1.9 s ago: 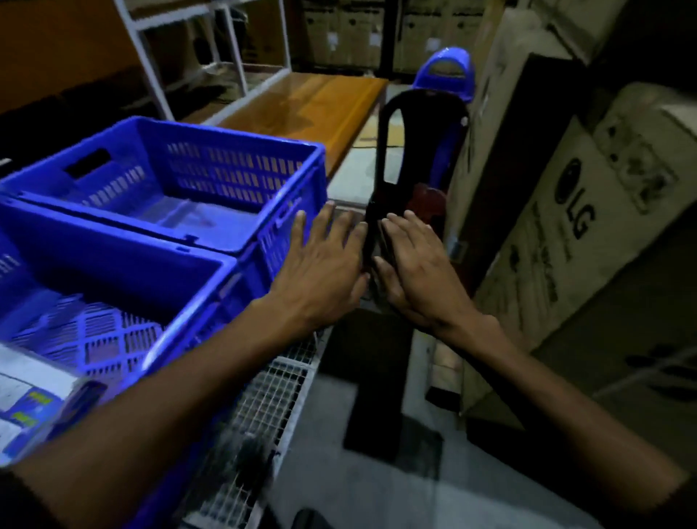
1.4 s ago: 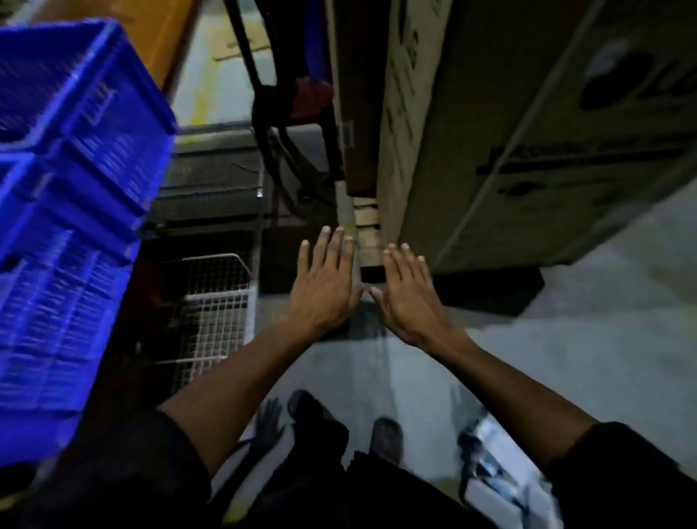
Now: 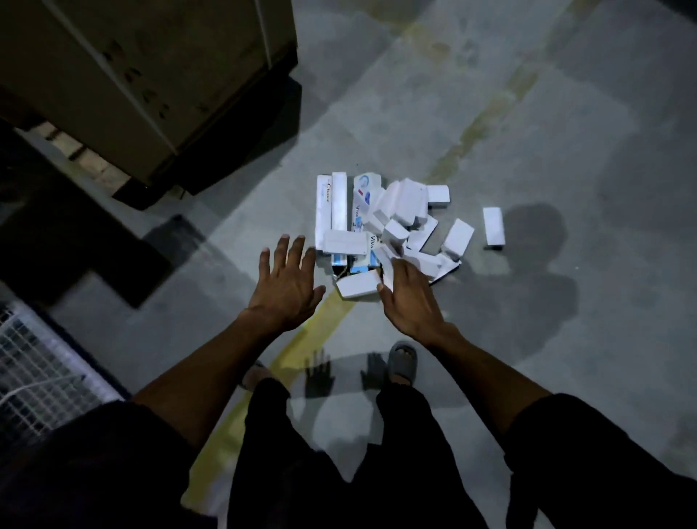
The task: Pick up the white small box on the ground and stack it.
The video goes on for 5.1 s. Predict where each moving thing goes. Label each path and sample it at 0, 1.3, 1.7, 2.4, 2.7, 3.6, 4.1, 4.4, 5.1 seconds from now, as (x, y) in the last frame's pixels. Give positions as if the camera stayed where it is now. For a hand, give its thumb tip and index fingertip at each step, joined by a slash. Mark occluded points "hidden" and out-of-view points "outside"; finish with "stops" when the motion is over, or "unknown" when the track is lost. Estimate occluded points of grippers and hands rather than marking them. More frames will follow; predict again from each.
small white box: (358, 285) (373, 286) (364, 269) (340, 265) (340, 269) (350, 293) (348, 285) (346, 284) (338, 291)
small white box: (345, 242) (345, 242) (345, 242) (342, 240) (346, 250) (363, 295) (363, 290) (358, 288) (350, 293)
small white box: hidden (389, 294) (389, 294) (389, 294) (389, 294) (389, 294) (385, 287) (379, 293) (359, 303)
left hand: (322, 283)/(308, 244) (368, 297)/(364, 268) (370, 287)/(352, 258) (350, 266)/(332, 257) (349, 268)/(336, 261) (359, 294)/(340, 292) (375, 296)/(341, 284) (369, 296)/(341, 284) (360, 301)/(332, 291)
right hand: (382, 286)/(396, 263) (367, 280)/(374, 271) (367, 254)/(369, 260) (346, 261)/(352, 231) (345, 264)/(356, 245) (370, 300)/(365, 295) (381, 296)/(398, 284) (371, 296)/(394, 284) (365, 307)/(363, 292)

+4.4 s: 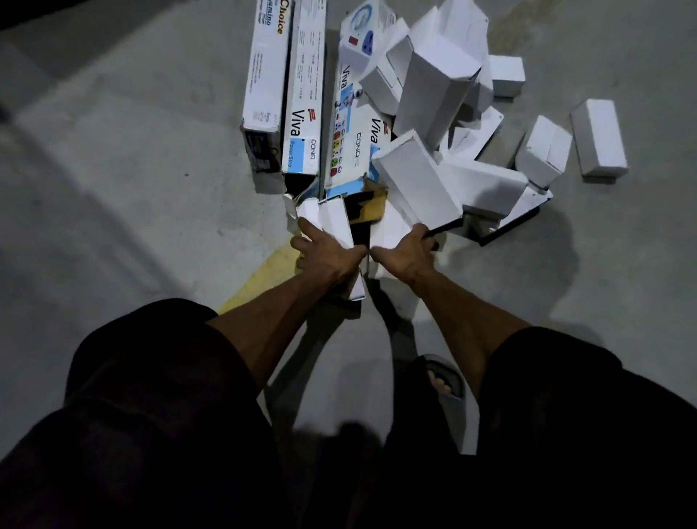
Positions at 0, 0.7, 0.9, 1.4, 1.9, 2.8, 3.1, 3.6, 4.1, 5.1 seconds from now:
small white box: (310, 217) (291, 232) (292, 229) (297, 223) (300, 222) (288, 223) (286, 222) (283, 219) (281, 218) (275, 223)
small white box: (339, 229) (320, 242) (321, 239) (326, 232) (328, 231) (315, 232) (314, 231) (321, 254) (322, 262) hidden
small white box: (390, 231) (339, 248) (343, 251) (343, 251) (343, 251) (343, 251) (343, 251) (343, 251) (343, 251) (340, 292)
small white box: (417, 181) (417, 181) (417, 181) (405, 185) (392, 213) (360, 242) (359, 251) (359, 251) (359, 251) (346, 213)
small white box: (436, 93) (436, 93) (436, 93) (436, 93) (436, 93) (436, 93) (385, 132) (346, 169) (338, 170) (323, 227)
left hand: (364, 247)/(300, 220) (342, 258)/(279, 235) (340, 251)/(278, 230) (336, 243)/(281, 224) (339, 242)/(283, 222) (330, 245)/(274, 228) (324, 242)/(269, 226) (289, 214)/(271, 229) (312, 247)/(295, 197) (326, 249)/(306, 210)
right hand: (368, 251)/(418, 229) (354, 272)/(350, 243) (376, 236)/(374, 233) (405, 225)/(437, 198) (381, 230)/(417, 213) (365, 198)/(376, 206) (371, 135)/(384, 157) (365, 181)/(362, 192) (330, 165)/(351, 181) (332, 241)/(347, 200)

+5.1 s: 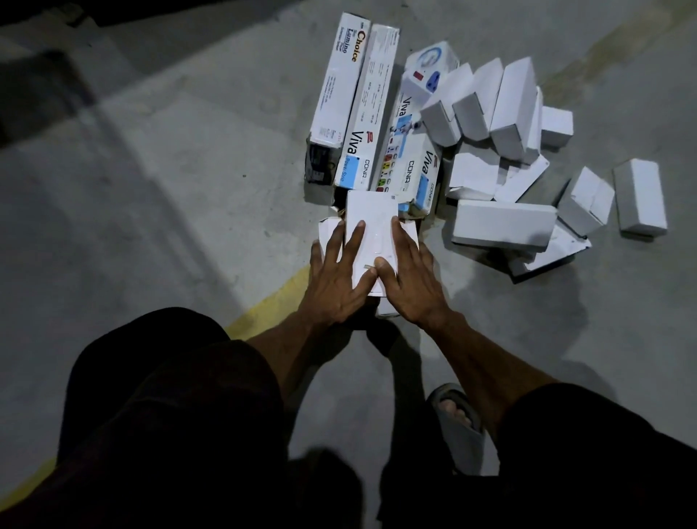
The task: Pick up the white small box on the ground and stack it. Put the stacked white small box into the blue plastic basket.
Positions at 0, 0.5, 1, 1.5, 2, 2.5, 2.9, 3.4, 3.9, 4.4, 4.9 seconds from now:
small white box: (328, 232) (333, 231) (310, 118) hidden hidden hidden hidden hidden hidden hidden hidden
small white box: (371, 242) (373, 239) (401, 126) hidden hidden hidden hidden hidden hidden hidden hidden
left hand: (373, 264)/(358, 224) (376, 262)/(360, 221) (407, 181)/(360, 117) unknown
right hand: (380, 257)/(398, 220) (382, 255)/(398, 221) (422, 171)/(441, 102) unknown

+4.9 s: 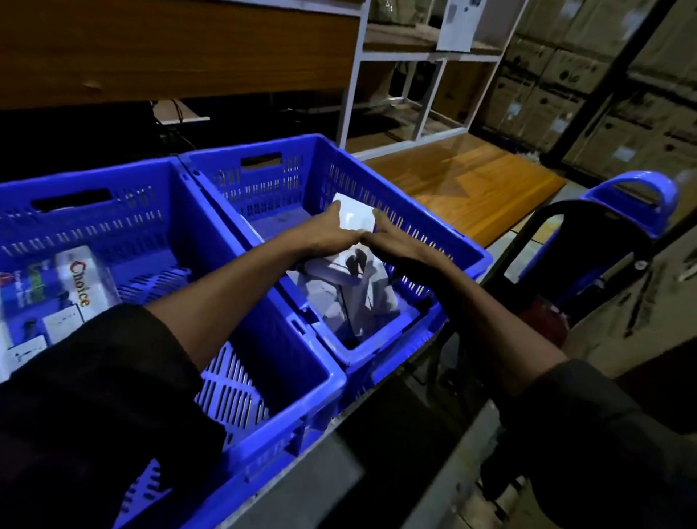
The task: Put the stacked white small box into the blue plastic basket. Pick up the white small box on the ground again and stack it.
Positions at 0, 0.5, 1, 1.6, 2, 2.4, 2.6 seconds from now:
small white box: (354, 216) (339, 238) (323, 260) (323, 260) hidden hidden hidden
left hand: (362, 234)/(343, 210) (363, 242)/(348, 237) (447, 321)/(436, 283) outside outside outside outside
right hand: (351, 235)/(358, 215) (372, 243)/(361, 241) (466, 318)/(459, 293) outside outside outside unknown

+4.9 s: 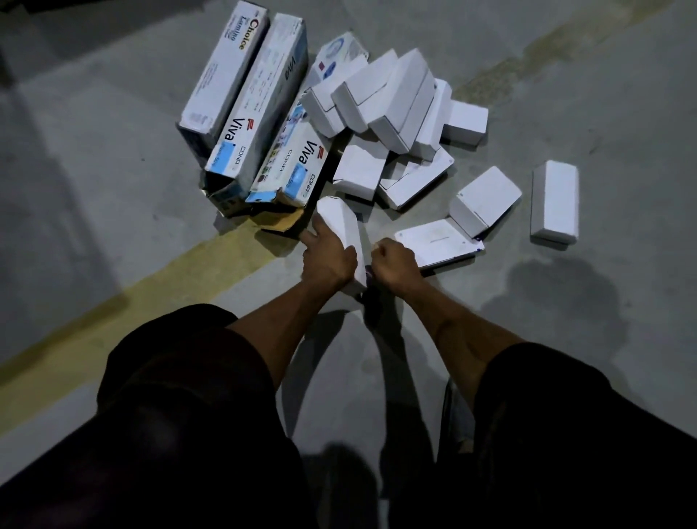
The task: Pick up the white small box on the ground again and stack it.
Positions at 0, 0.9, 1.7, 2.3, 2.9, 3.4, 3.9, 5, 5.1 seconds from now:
small white box: (343, 235) (356, 235) (355, 220) (362, 208) (356, 212) (281, 226) (283, 227) (283, 234) (280, 235)
small white box with blue lettering: (438, 243) (432, 246) (389, 234) (422, 218) (403, 217) (305, 224) (308, 231) (298, 243) (295, 243)
small white box: (485, 201) (485, 201) (485, 201) (487, 191) (412, 248) (341, 229) (344, 237) stops
small white box: (360, 166) (360, 166) (360, 166) (360, 166) (360, 166) (360, 166) (362, 170) (358, 215) (351, 204)
left hand: (351, 249)/(315, 215) (368, 269)/(339, 232) (402, 252)/(344, 219) (407, 242)/(362, 205) (405, 251)/(346, 209) (344, 238)/(281, 217) (345, 251)/(286, 216) (339, 261)/(290, 221) (338, 261)/(289, 223)
right hand: (377, 251)/(377, 257) (391, 271)/(432, 252) (417, 232)/(405, 237) (427, 225)/(449, 194) (406, 247)/(436, 236) (358, 192)/(354, 206) (356, 182)/(363, 190) (349, 242)/(380, 224) (342, 231)/(373, 215)

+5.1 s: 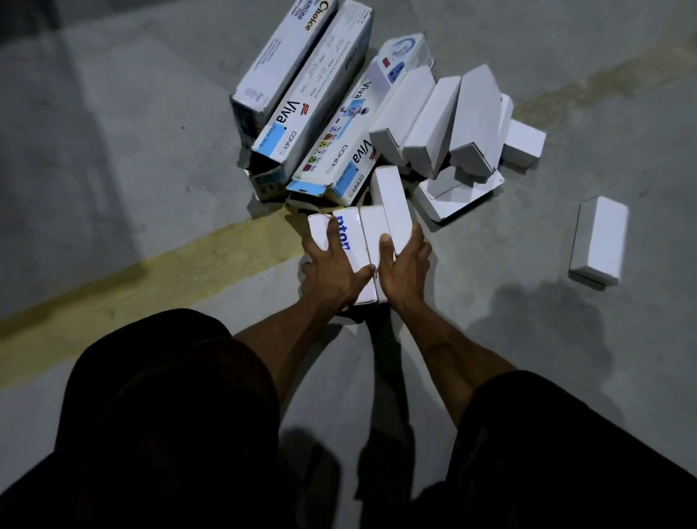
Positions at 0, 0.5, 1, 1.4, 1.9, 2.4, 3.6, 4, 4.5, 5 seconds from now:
small white box: (318, 230) (320, 227) (325, 222) (326, 221) (326, 222) (324, 223) (327, 225) (328, 221) (334, 221) (338, 220)
small white box with blue lettering: (351, 244) (353, 243) (358, 239) (359, 239) (359, 239) (356, 241) (349, 228) (347, 213) (349, 211) hidden
small white box: (394, 209) (400, 227) (407, 230) (407, 230) (407, 230) (407, 230) hidden hidden (409, 192) (422, 185)
small white box: (458, 193) (458, 193) (459, 188) (455, 202) (465, 214) (465, 213) (387, 234) (385, 235) (377, 234) (386, 234)
left hand: (374, 267)/(329, 219) (382, 266)/(330, 215) (386, 260)/(335, 211) (387, 260)/(336, 210) (386, 260)/(335, 212) (382, 263)/(333, 215) (379, 252)/(342, 214) (380, 258)/(352, 214) (384, 254)/(355, 211) (407, 254)/(359, 211)
right hand: (384, 236)/(416, 224) (412, 247)/(417, 237) (430, 213)/(440, 196) (433, 218)/(440, 204) (431, 236)/(461, 230) (427, 236)/(474, 227) (394, 241)/(415, 215) (389, 244)/(409, 205) (388, 244)/(400, 208) (402, 242)/(411, 200)

